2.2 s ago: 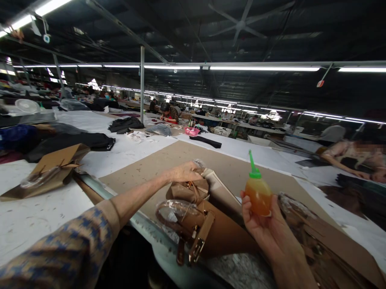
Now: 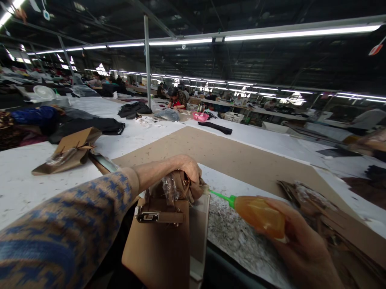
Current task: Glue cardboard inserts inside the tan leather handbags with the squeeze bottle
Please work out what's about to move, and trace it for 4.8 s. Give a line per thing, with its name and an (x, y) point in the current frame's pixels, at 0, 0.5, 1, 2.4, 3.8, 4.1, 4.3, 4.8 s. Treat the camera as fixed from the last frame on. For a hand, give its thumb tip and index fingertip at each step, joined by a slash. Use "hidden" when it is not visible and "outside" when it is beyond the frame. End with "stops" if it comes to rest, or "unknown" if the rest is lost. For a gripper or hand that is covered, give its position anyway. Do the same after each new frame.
amber squeeze bottle with green nozzle: (258, 214) (254, 214) (249, 217) (250, 227) (246, 224) (237, 216) (230, 209) (223, 200)
tan leather handbag: (166, 232) (166, 232) (168, 231) hidden hidden (172, 186) (172, 187) (170, 191)
right hand: (263, 227)/(264, 204) (259, 227)/(260, 202) (253, 229)/(254, 205) (253, 238)/(256, 212) (249, 225)/(253, 212) (239, 219)/(244, 207) (231, 212)/(236, 202) (222, 200)/(227, 194)

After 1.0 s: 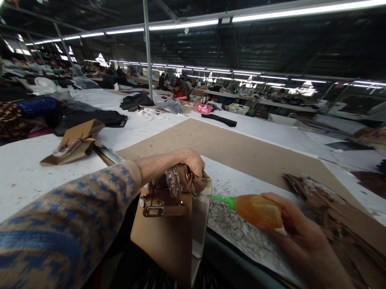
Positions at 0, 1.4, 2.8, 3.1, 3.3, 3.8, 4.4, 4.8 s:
amber squeeze bottle with green nozzle: (256, 210) (257, 220) (252, 216) (242, 208) (234, 201) (227, 192) (228, 200) (228, 203)
tan leather handbag: (172, 221) hidden hidden (175, 178) (175, 179) (174, 183) (173, 189) (171, 191)
right hand: (260, 222)/(261, 198) (261, 231)/(263, 205) (256, 218)/(259, 205) (244, 211)/(249, 200) (235, 204)/(241, 194) (227, 193)/(231, 186) (230, 198)/(232, 192) (231, 200)/(231, 197)

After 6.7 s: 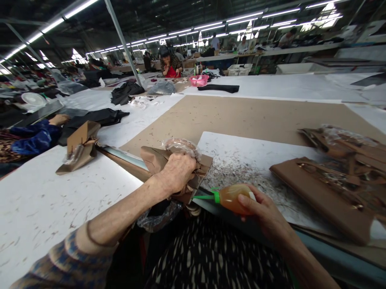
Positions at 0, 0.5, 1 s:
amber squeeze bottle with green nozzle: (235, 199) (234, 203) (235, 190)
right hand: (239, 195)/(234, 191) (236, 197)/(232, 195) (237, 190)/(240, 182)

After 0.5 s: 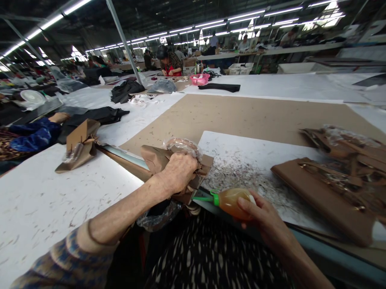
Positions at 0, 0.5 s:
amber squeeze bottle with green nozzle: (235, 203) (237, 190)
right hand: (238, 198)/(233, 195) (239, 190)/(241, 182)

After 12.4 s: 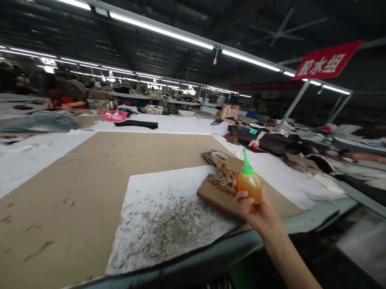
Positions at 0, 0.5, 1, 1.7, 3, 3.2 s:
amber squeeze bottle with green nozzle: (249, 184) (289, 203) (283, 204) (243, 196) (219, 175) (214, 164)
tan leather handbag: (222, 195) (222, 195) (210, 197) (184, 200) (155, 176) (147, 201)
right hand: (260, 185)/(240, 179) (303, 206)/(276, 195) (295, 206)/(274, 197) (250, 194)/(231, 189) (228, 173)/(210, 171) (220, 160)/(206, 159)

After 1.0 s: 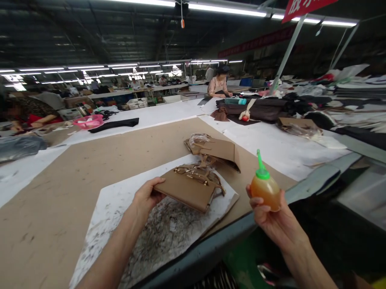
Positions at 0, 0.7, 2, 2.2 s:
amber squeeze bottle with green nozzle: (265, 190) (212, 193) (167, 181) (157, 168)
tan leather handbag: (181, 198) (127, 223) (73, 206) (72, 239)
right hand: (277, 193)/(256, 182) (214, 194)/(204, 184) (169, 181)/(162, 175) (161, 161)/(148, 164)

